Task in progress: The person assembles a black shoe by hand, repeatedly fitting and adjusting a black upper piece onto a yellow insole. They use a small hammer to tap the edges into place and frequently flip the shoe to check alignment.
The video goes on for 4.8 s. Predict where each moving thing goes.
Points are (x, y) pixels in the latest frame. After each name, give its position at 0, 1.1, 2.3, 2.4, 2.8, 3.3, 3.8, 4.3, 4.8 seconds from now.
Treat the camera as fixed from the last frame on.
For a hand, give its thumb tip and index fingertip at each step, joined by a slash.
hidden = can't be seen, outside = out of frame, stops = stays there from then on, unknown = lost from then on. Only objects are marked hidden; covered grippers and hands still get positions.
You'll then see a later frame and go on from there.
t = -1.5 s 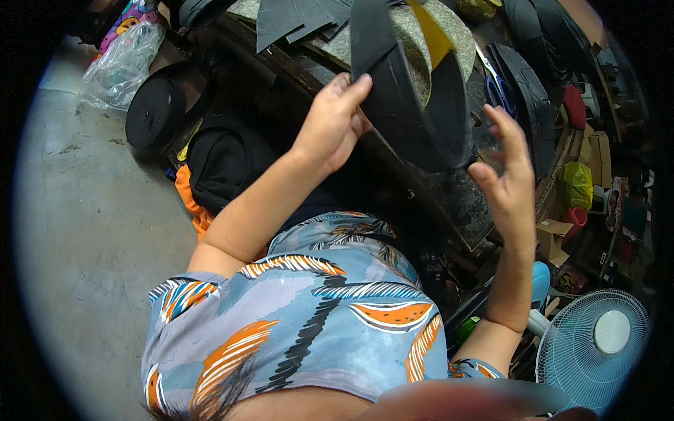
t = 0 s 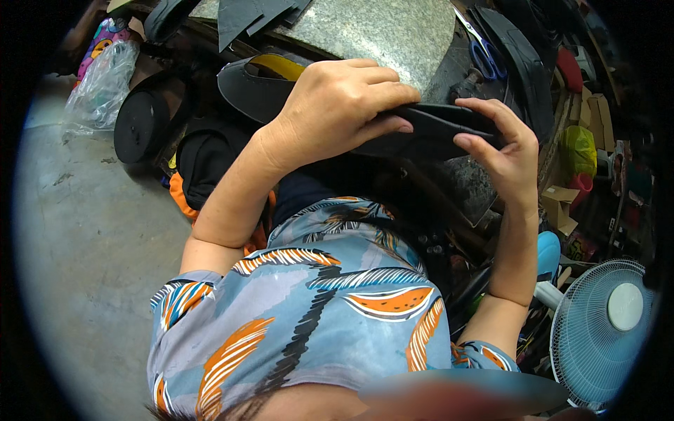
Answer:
black shoe upper with yellow lining: (379, 124) (393, 121) (415, 95) (414, 96) (414, 97) (406, 89) (413, 99) (427, 59) (395, 60)
left hand: (401, 126)/(410, 96) (319, 122)/(327, 64) (284, 56)/(299, 39) (284, 56)/(298, 38) (295, 50)/(307, 33) (324, 38)/(336, 17) (391, 74)/(399, 65) (428, 142)/(423, 113) (395, 112)/(372, 81)
right hand: (453, 142)/(461, 106) (493, 141)/(495, 128) (504, 169)/(520, 159) (503, 168)/(519, 159) (495, 153)/(507, 145) (485, 145)/(494, 136) (481, 144)/(490, 136) (471, 139)/(494, 126) (432, 143)/(438, 118)

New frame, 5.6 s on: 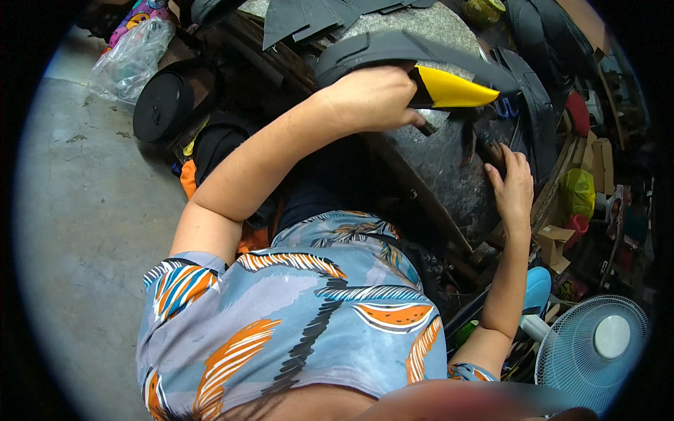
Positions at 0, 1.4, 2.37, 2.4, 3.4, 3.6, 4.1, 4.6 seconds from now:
black shoe upper with yellow lining: (411, 58) (409, 48) (398, 38) (398, 39) (411, 47) (412, 29) stops
small hammer with wooden handle: (491, 147) (464, 104) (447, 72) (447, 73) (456, 84) (456, 82) (447, 73) (439, 57)
left hand: (406, 111)/(408, 92) (410, 71)/(409, 66) (410, 98)/(417, 91) (409, 98)/(417, 92) (400, 93)/(404, 93) (398, 86)/(396, 85) (392, 87)/(407, 76) (390, 83)/(404, 78)
right hand: (492, 164)/(503, 145) (468, 119)/(475, 99) (449, 88)/(453, 66) (449, 89)/(453, 66) (461, 99)/(466, 77) (462, 102)/(467, 82) (454, 86)/(457, 68) (452, 71)/(458, 54)

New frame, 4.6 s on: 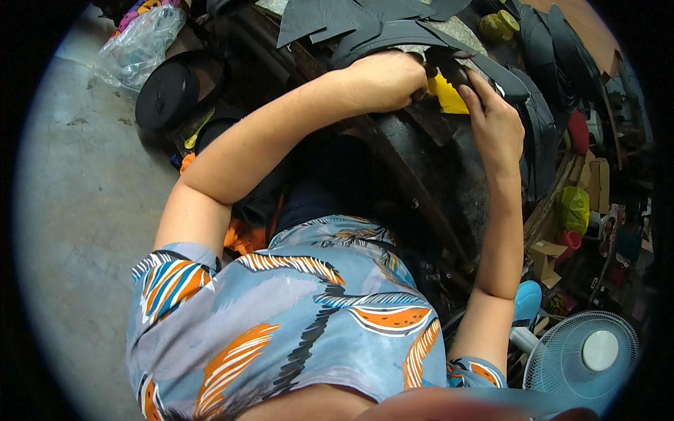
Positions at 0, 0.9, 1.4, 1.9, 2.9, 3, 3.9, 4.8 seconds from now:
black shoe upper with yellow lining: (432, 44) (449, 94) (486, 48) (442, 73) (443, 76) (445, 77) (445, 71) (442, 99)
small hammer with wooden handle: (453, 72) (493, 136) (539, 146) (480, 133) (462, 141) (456, 139) (460, 126) (475, 102)
left hand: (402, 93)/(416, 89) (448, 76)/(443, 61) (454, 70)/(466, 59) (416, 112)/(423, 99) (420, 92)/(430, 87) (418, 92)/(428, 86) (422, 69)/(427, 64) (403, 68)/(417, 61)
right hand: (464, 87)/(472, 71) (493, 152)/(501, 141) (532, 173)/(540, 155) (482, 154)/(490, 138) (468, 160)/(474, 144) (463, 160)/(470, 143) (465, 148)/(471, 129) (482, 122)/(488, 107)

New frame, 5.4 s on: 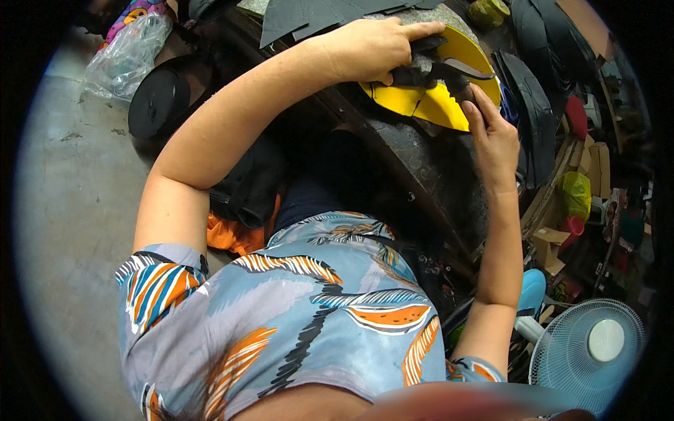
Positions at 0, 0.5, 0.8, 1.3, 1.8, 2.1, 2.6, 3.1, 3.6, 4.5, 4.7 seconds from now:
black shoe upper with yellow lining: (432, 84) (432, 84) (435, 82) (441, 67) (445, 52) (443, 52) (442, 48) (447, 49) (446, 55) (458, 58) (447, 52)
small hammer with wooden handle: (458, 84) (483, 78) (465, 90) (494, 92) (461, 81) (464, 69) (463, 71) (460, 73) (468, 91) (490, 151) (490, 153)
left hand: (383, 69)/(398, 58) (387, 67)/(401, 59) (395, 76)/(401, 59) (415, 44)/(411, 37) (420, 47)/(412, 42) (415, 49)/(406, 39) (423, 49)/(411, 38) (418, 49)/(409, 44) (414, 57)/(412, 47) (437, 53)/(440, 44) (411, 39)/(408, 25)
right hand: (463, 97)/(470, 79) (490, 105)/(497, 85) (472, 111)/(479, 95) (486, 116)/(495, 93) (464, 94)/(473, 82) (466, 90)/(475, 74) (469, 88)/(475, 78) (464, 87)/(471, 73) (479, 112)/(487, 95) (493, 166)/(501, 150) (491, 167)/(500, 151)

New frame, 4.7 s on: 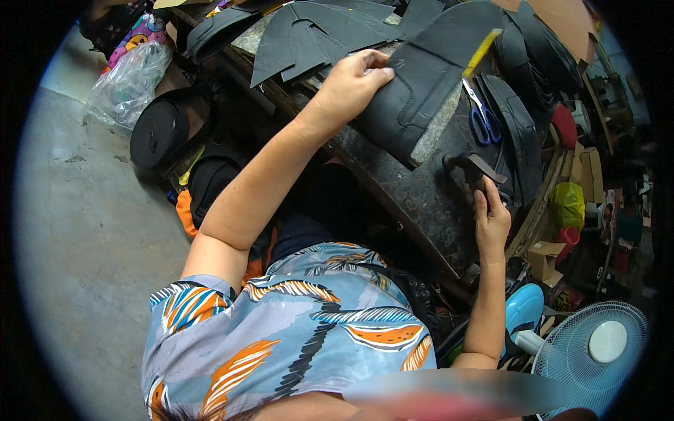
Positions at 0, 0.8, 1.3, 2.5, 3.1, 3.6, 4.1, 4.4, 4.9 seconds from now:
black shoe upper with yellow lining: (427, 84) (417, 99) (412, 95) (465, 86) (582, 70) (578, 71) (572, 69) (571, 75) (574, 59)
small hammer with wooden handle: (475, 177) (488, 139) (478, 122) hidden (474, 177) stops
left hand: (391, 75)/(389, 60) (391, 160)/(405, 119) (392, 161)/(395, 119) (401, 91)/(397, 75) (407, 107)/(402, 92) (406, 110)/(399, 97) stops
right hand: (476, 190)/(485, 174) (492, 163)/(498, 145) (482, 140)/(492, 127) (460, 166)/(474, 129) (584, 109)/(580, 96) (591, 123)/(587, 108) (579, 108)/(578, 104) (573, 107)/(576, 105) (589, 85)/(597, 86)

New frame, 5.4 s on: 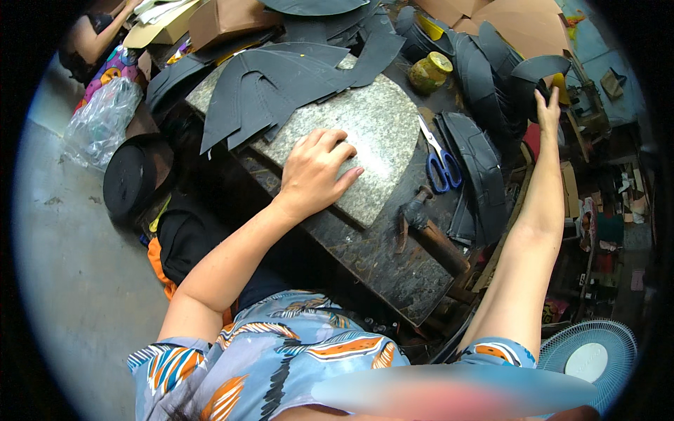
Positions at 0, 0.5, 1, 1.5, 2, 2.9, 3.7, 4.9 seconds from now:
black shoe upper with yellow lining: (537, 84) (526, 77) (526, 93) stops
black U-shaped leather toe piece: (261, 68) (261, 68) (261, 68) (261, 68) (269, 68) (328, 110) (383, 88) (432, 145)
black stitched leather heel piece: (477, 166) (477, 166) (477, 166) (477, 166) (477, 166) (401, 210) (303, 264) (315, 260)
left hand: (358, 170)/(349, 154) (363, 168)/(354, 152) (353, 160)/(351, 150) (332, 161)/(337, 150) (256, 116)/(230, 93) (318, 166)/(343, 137) (315, 225)/(326, 202) (329, 220)/(343, 205)
right hand: (535, 87)/(555, 84) (546, 102)/(570, 111) (359, 198)/(355, 148) (370, 217)/(374, 175) (481, 203)/(511, 173) (398, 253)/(418, 219) (422, 153)/(421, 146) (384, 216)/(403, 184)

